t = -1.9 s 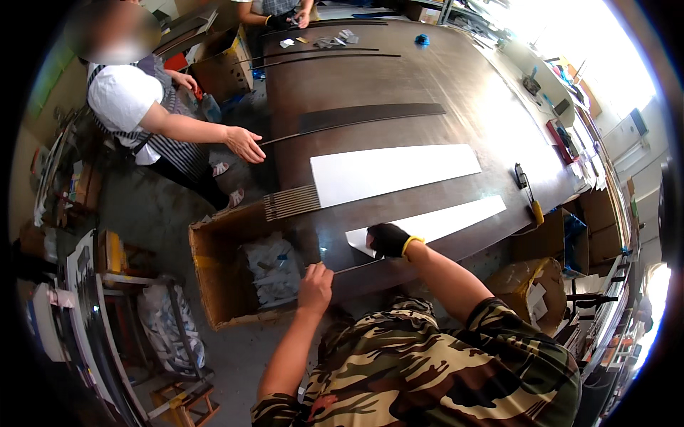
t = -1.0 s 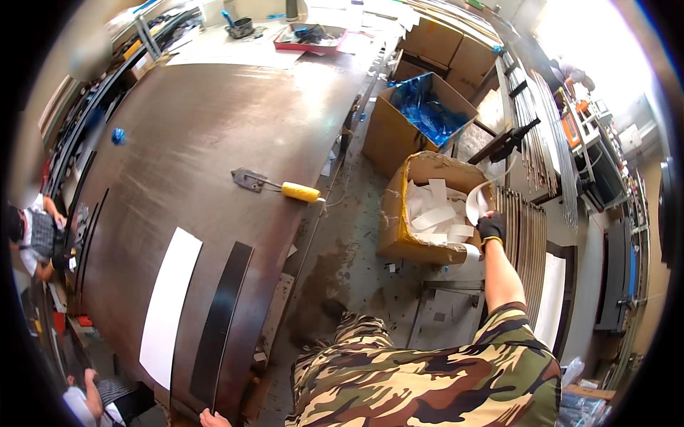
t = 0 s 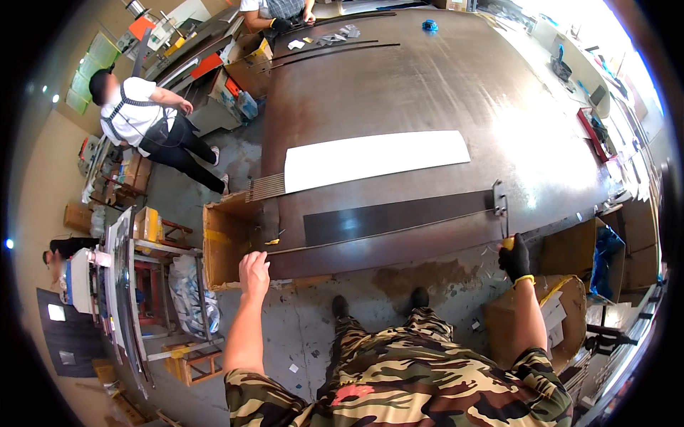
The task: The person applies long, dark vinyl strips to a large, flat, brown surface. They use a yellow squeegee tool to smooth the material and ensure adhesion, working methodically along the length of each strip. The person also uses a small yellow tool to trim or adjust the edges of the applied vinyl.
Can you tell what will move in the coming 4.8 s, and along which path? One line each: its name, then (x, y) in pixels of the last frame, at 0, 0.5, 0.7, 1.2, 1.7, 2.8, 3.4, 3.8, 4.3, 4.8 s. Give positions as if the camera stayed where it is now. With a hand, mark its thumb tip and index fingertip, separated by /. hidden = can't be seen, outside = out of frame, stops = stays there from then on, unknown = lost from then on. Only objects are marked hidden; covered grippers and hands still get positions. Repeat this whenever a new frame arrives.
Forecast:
yellow-handled sealing iron: (504, 222) (309, 267) (375, 250) (496, 228) (411, 242) (513, 218) (488, 226) (544, 187) (549, 198) (549, 198)
left hand: (267, 264)/(265, 254) (277, 253)/(277, 252) (274, 254)/(273, 254) (273, 257)/(272, 253) (272, 260)/(271, 255) (273, 263)/(271, 256) (271, 264)/(268, 257) (263, 264)/(265, 259) (273, 264)/(273, 263) (275, 258)/(274, 259)
right hand: (499, 245)/(505, 241) (329, 288)/(339, 279) (387, 278)/(400, 273) (492, 250)/(499, 254) (419, 270)/(428, 264) (515, 237)/(519, 244) (489, 249)/(497, 251) (513, 187)/(528, 174) (428, 199)/(443, 178) (282, 236)/(287, 214)

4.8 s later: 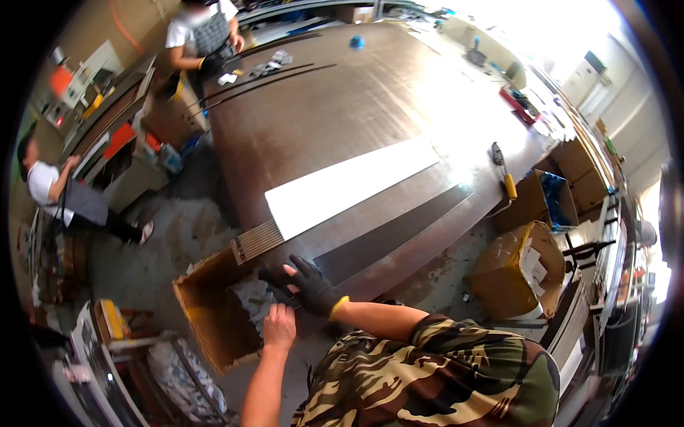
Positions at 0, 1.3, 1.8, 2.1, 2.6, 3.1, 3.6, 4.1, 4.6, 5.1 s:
dark vinyl strip on a rod: (393, 235) (306, 136) (306, 136) (306, 136) (306, 136) (306, 136) (306, 136) (306, 136) hidden hidden
dark vinyl strip on a rod: hidden hidden hidden (331, 234) (378, 263) (389, 252) (386, 251) (394, 247) (399, 244) (335, 266)
white backing paper: hidden hidden hidden (363, 197) (394, 232) (394, 234) (395, 230) (400, 227) (400, 226) (406, 220)
left hand: (290, 314)/(289, 316) (211, 218)/(208, 214) (242, 265)/(248, 270) (239, 276)/(243, 281) (281, 317)/(276, 322) (304, 308)/(305, 309) (308, 303)/(308, 305) (304, 305)/(305, 305) stops
right hand: (292, 289)/(290, 265) (378, 161)/(377, 168) (355, 207)/(357, 217) (368, 193)/(362, 209) (417, 230)/(425, 227) (322, 327)/(315, 290) (335, 287)/(336, 278) (331, 280)/(332, 277) (329, 276)/(330, 274) (370, 234)/(371, 236)

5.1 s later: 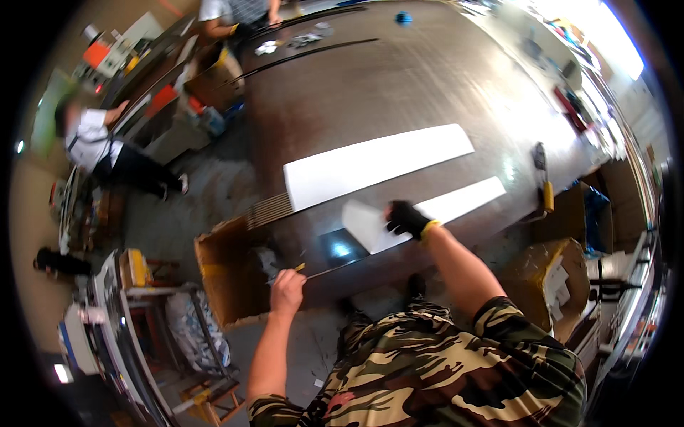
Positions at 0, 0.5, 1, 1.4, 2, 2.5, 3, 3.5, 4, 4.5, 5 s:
yellow-handled sealing iron: (544, 177) (544, 177) (544, 177) (538, 168) (399, 259) (484, 214) (416, 247) (511, 204) (357, 281) (477, 217) (467, 221)
dark vinyl strip on a rod: (344, 247) (415, 216) (407, 214) (412, 219) (415, 221) (417, 221) (418, 219) (416, 223) (417, 218) (416, 220) (418, 225)
white backing paper: (427, 211) (578, 264) (553, 283) hidden hidden hidden hidden hidden hidden hidden hidden
left hand: (303, 280)/(304, 281) (282, 281)/(282, 280) (276, 283)/(275, 284) (284, 285)/(284, 285) (299, 278)/(299, 277) (290, 285)/(290, 283) (297, 278)/(296, 276) (294, 283)/(292, 280) (294, 286)/(292, 281) stops
right hand: (387, 219)/(388, 221) (598, 306)/(597, 316) (568, 283)/(575, 280) (531, 186)/(538, 190) (416, 292)/(424, 279) (494, 239)/(503, 232) (430, 276)/(439, 265) (511, 229)/(517, 230) (383, 299)/(386, 292) (482, 246)/(490, 241) (479, 252)/(488, 247)

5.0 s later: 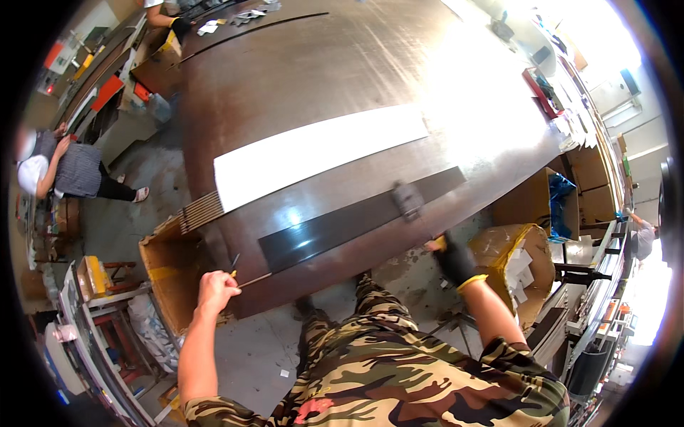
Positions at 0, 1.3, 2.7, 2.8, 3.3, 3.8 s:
yellow-handled sealing iron: (417, 215) (505, 156) stops
dark vinyl strip on a rod: (361, 219) (371, 207) (266, 86) stops
white-backed vinyl strip on a rod: hidden hidden hidden hidden (320, 173) (349, 220)
left hand: (237, 294)/(232, 287) (241, 285)/(240, 286) (194, 236)/(199, 244) (196, 233)/(203, 241) (186, 249)/(190, 254) (231, 290)/(227, 292)
right hand: (431, 246)/(442, 240) (307, 237)/(323, 219) (348, 190)/(346, 197) (331, 181)/(330, 191) (340, 164)/(329, 179) (371, 215)/(386, 208)

